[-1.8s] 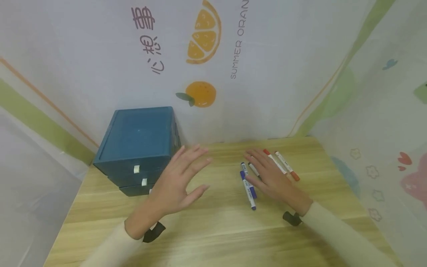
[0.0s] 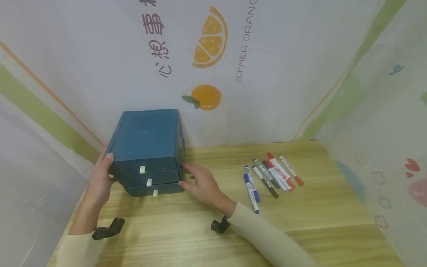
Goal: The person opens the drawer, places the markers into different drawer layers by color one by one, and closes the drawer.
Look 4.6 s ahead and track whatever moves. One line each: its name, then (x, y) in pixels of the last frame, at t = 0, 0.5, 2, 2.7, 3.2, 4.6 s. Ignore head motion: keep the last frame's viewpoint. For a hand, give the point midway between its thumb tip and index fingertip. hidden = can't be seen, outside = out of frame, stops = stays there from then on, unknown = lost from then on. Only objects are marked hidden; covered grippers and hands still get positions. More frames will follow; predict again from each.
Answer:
blue plastic drawer cabinet: (147, 149) (152, 149) (200, 146) (220, 144) (225, 144) (225, 143)
blue top drawer with white tab: (143, 166) (149, 166) (200, 164) (221, 161) (227, 161) (227, 161)
left hand: (106, 146) (111, 147) (167, 142) (190, 140) (195, 138) (187, 148)
right hand: (177, 174) (181, 171) (224, 172) (244, 174) (249, 173) (252, 166)

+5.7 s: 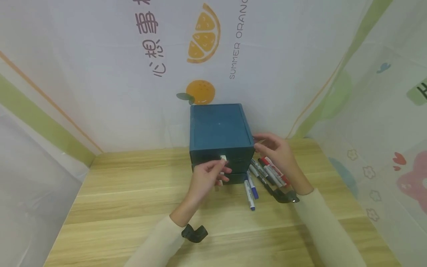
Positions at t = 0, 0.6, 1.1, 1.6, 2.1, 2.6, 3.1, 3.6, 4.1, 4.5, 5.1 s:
blue top drawer with white tab: (223, 156) (223, 156) (223, 158) (224, 162) (226, 168) (226, 172) stops
left hand: (224, 163) (225, 162) (225, 166) (227, 176) (230, 186) (231, 194) (231, 198) (233, 217) (196, 181) (174, 139) (186, 135)
right hand: (252, 142) (252, 142) (252, 141) (252, 141) (252, 141) (252, 141) (252, 141) (252, 141) (254, 146) (258, 157) (258, 180)

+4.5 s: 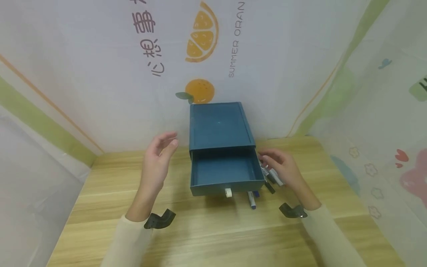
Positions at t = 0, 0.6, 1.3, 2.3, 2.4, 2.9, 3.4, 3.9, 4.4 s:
white marker with blue cap: (252, 200) (252, 200) (252, 200) (263, 198) (263, 196) (267, 188) (267, 172) (270, 159) (271, 148)
left hand: (173, 139) (185, 134) (188, 136) stops
right hand: (259, 155) (258, 179) (245, 185) (257, 190) (259, 191) (262, 183) (267, 174) (270, 161) (271, 150)

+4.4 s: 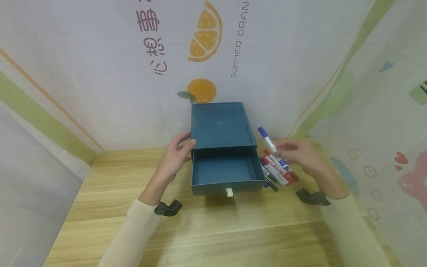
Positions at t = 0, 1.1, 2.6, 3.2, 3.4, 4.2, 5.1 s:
white marker with blue cap: (274, 149) (242, 147) (221, 163) (220, 166) (215, 177) stops
right hand: (272, 150) (246, 153) (223, 166) (220, 166) (220, 165) (236, 159) (262, 151)

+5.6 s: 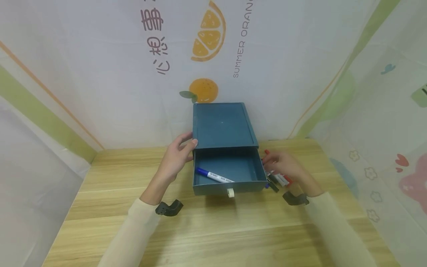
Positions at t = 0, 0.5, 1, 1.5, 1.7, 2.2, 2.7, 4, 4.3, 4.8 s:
white marker with blue cap: (268, 185) (268, 185) (268, 185) (267, 186) (267, 185) (268, 183) (269, 180) (266, 153) (268, 151) (272, 144)
right hand: (262, 165) (260, 170) (255, 172) (255, 174) (255, 173) (256, 172) (259, 170) (264, 155) (265, 152) (269, 144)

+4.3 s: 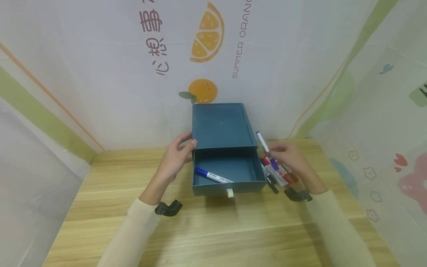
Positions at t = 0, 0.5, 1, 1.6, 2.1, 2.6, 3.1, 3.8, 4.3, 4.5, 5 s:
white marker with blue cap: (268, 151) (271, 144) (270, 141) (256, 142) (238, 147) (228, 154) (224, 158) (223, 162) (222, 173) stops
right hand: (264, 152) (268, 145) (267, 143) (254, 145) (237, 149) (228, 156) (224, 160) (220, 162) (219, 161) (220, 160) (234, 153)

